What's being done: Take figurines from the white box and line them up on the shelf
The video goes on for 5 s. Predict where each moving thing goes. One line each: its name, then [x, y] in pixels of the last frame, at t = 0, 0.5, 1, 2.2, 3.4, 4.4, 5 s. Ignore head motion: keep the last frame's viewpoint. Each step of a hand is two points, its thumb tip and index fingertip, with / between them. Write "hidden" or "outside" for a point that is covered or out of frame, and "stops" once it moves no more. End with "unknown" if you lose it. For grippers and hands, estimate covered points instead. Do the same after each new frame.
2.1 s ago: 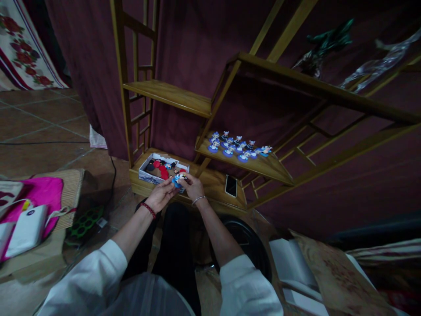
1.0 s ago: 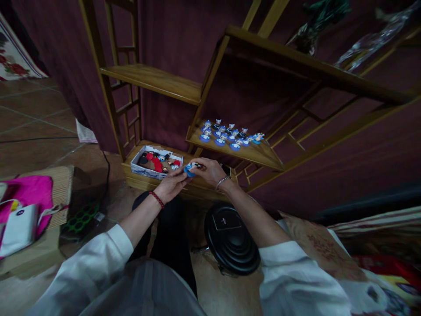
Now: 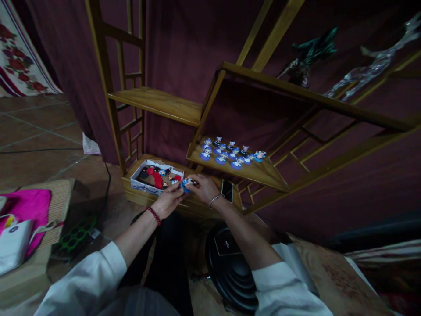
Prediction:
small figurine with light blue base: [187, 184] [188, 182] [188, 183] [196, 182] [211, 180] [233, 181] [254, 181]
left hand: [185, 190]/[186, 181] [187, 189]/[187, 180] [187, 189]/[187, 180] [194, 189]/[194, 182] [209, 186]/[210, 180] [230, 188]/[231, 181] [248, 191]/[251, 182]
right hand: [187, 185]/[185, 180] [187, 184]/[186, 179] [189, 185]/[186, 179] [196, 184]/[194, 179] [210, 187]/[211, 174] [229, 188]/[231, 178] [250, 187]/[251, 179]

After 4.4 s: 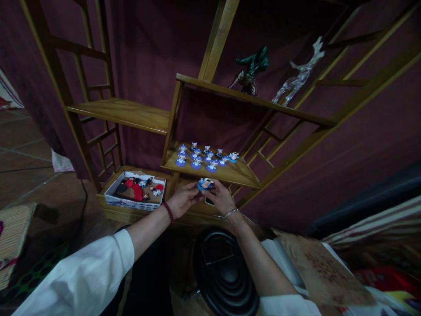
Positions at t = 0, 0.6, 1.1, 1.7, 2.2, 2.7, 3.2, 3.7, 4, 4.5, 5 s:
small figurine with light blue base: [205, 184] [224, 182] [235, 176] [240, 174] [239, 173] [239, 173] [241, 169] [240, 167] [240, 165] stops
left hand: [201, 191]/[203, 185] [219, 193]/[221, 183] [231, 189]/[234, 179] [237, 185]/[239, 176] [233, 188]/[241, 181] [232, 187]/[237, 182] [235, 185]/[239, 179] [239, 188]/[239, 176] stops
right hand: [202, 191]/[204, 182] [221, 188]/[223, 180] [232, 182]/[234, 176] [236, 179]/[239, 173] [235, 178]/[237, 173] [236, 179]/[237, 172] [237, 175]/[239, 168] [237, 171]/[240, 163] [236, 169]/[239, 162] stops

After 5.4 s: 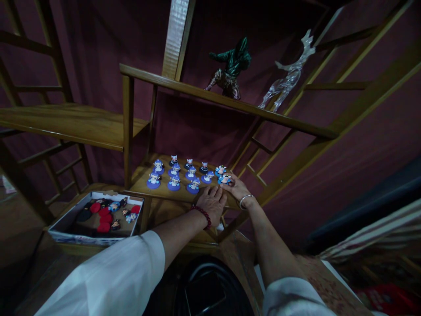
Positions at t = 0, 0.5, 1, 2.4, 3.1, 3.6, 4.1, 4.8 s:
right hand: [220, 184]/[222, 175] [221, 185]/[222, 175] [220, 185]/[221, 175] [231, 187]/[234, 183] [224, 188]/[231, 179] [220, 184]/[225, 175] [224, 183]/[231, 177] [237, 210]/[240, 201]

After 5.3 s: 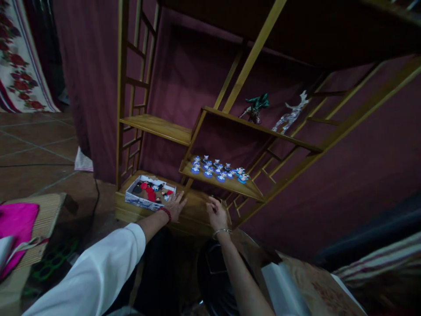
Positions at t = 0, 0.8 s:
left hand: [177, 216]/[187, 200] [147, 208]/[152, 197]
right hand: [209, 204]/[209, 199] [166, 201]/[166, 198]

